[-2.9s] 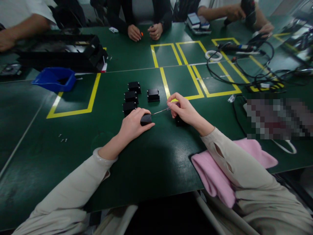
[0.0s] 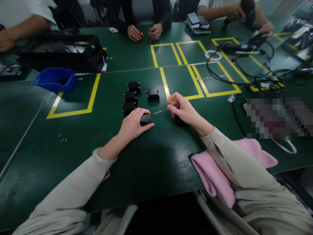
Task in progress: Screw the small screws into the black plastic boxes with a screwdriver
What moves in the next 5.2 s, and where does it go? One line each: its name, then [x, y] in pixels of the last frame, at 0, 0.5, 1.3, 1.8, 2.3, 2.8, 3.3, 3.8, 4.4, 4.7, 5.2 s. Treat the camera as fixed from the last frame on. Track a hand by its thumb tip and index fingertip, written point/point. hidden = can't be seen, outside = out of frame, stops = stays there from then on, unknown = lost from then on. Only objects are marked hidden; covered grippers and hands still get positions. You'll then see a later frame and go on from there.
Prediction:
right hand: [166, 107]/[169, 104] [166, 106]/[169, 104] [166, 106]/[169, 103] [164, 105]/[169, 105] [162, 103]/[171, 108] [166, 100]/[170, 101] stops

